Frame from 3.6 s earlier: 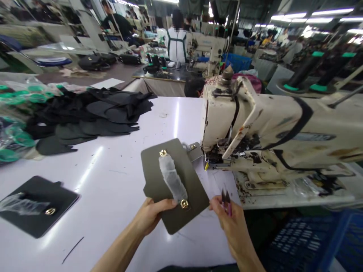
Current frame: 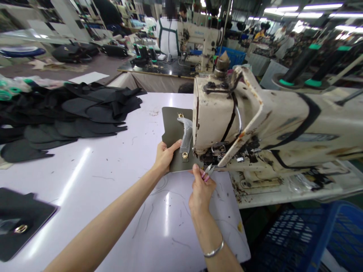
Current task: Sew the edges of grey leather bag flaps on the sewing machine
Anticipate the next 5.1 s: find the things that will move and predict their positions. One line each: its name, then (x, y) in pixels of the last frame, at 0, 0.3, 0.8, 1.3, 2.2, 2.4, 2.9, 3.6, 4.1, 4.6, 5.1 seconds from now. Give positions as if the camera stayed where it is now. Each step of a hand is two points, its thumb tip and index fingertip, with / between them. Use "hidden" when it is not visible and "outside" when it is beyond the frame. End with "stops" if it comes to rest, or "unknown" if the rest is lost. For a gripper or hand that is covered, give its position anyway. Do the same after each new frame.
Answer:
grey leather bag flap with wrapped handle: (180, 139) (180, 143) (182, 153) (182, 161) (183, 154) (182, 153) (180, 150) (181, 152) (181, 153) (180, 154) (178, 145)
left hand: (182, 141)/(181, 137) (181, 144)/(179, 140) (185, 151)/(183, 148) (185, 158)/(186, 156) (179, 172)/(184, 163) (180, 171)/(189, 166) (185, 166)/(195, 165) (184, 165)/(197, 164) (183, 170)/(195, 169) (181, 141)/(180, 148) (179, 139)/(176, 139)

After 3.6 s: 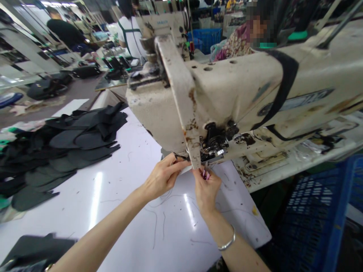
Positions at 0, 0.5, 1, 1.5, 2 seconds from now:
grey leather bag flap with wrapped handle: (172, 156) (172, 157) (173, 158) (168, 150) (162, 151)
left hand: (179, 168)/(191, 163) (179, 173)/(190, 169) (171, 144)/(173, 151) (166, 144)/(165, 144) (162, 145)/(160, 143)
right hand: (196, 167)/(194, 177) (195, 166)/(192, 174) (194, 165)/(189, 172) stops

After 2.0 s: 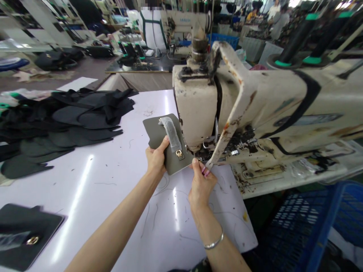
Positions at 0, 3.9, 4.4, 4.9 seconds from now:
grey leather bag flap with wrapped handle: (168, 144) (168, 178) stops
grey leather bag flap with wrapped handle: hidden (143, 142) (138, 138) (149, 126)
pink thread snips: (206, 170) (184, 158) (182, 159) (175, 176)
left hand: (169, 138)/(167, 136) (148, 139)/(147, 148) (143, 139)/(143, 147) (161, 110)/(159, 108)
right hand: (196, 160)/(191, 166) (186, 151)/(176, 154) (185, 151)/(175, 153) (177, 164)/(168, 173)

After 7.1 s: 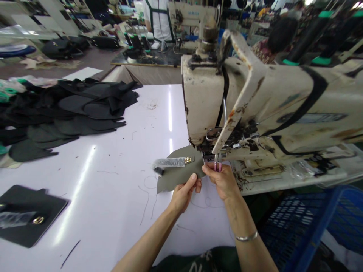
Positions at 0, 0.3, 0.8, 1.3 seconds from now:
grey leather bag flap with wrapped handle: (179, 169) (179, 171) (180, 169) (171, 170)
pink thread snips: (218, 163) (221, 167) (218, 174) (218, 172)
left hand: (195, 175)/(200, 183) (196, 176)/(197, 184) (196, 195)/(196, 214) (197, 160)/(196, 151)
right hand: (202, 166)/(208, 174) (207, 168)/(207, 176) (205, 171)/(202, 177) (204, 171)/(209, 182)

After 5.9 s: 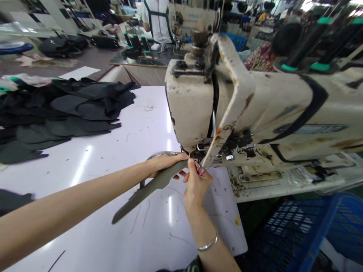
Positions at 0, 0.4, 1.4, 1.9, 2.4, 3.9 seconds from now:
grey leather bag flap with wrapped handle: (154, 184) (167, 199) (197, 196) (193, 200) (194, 202) (195, 195)
pink thread snips: (201, 169) (203, 170) (211, 167) (210, 181) (212, 184) (229, 238)
right hand: (192, 159)/(188, 173) (191, 161)/(191, 173) (194, 168)/(195, 171) (191, 189)/(192, 181) (193, 187)/(194, 183) (207, 236)/(205, 242)

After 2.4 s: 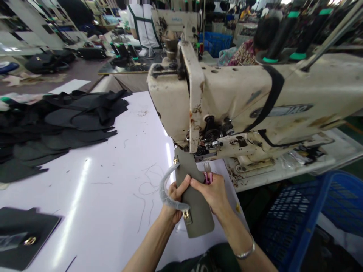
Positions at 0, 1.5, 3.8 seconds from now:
grey leather bag flap with wrapped handle: (193, 193) (193, 187) (190, 179)
pink thread snips: (208, 175) (229, 221) (209, 163)
left hand: (191, 176)/(196, 175) (192, 176)/(196, 178) (189, 156)/(197, 161)
right hand: (191, 180)/(191, 176) (207, 222)/(206, 228) (194, 164)/(199, 172)

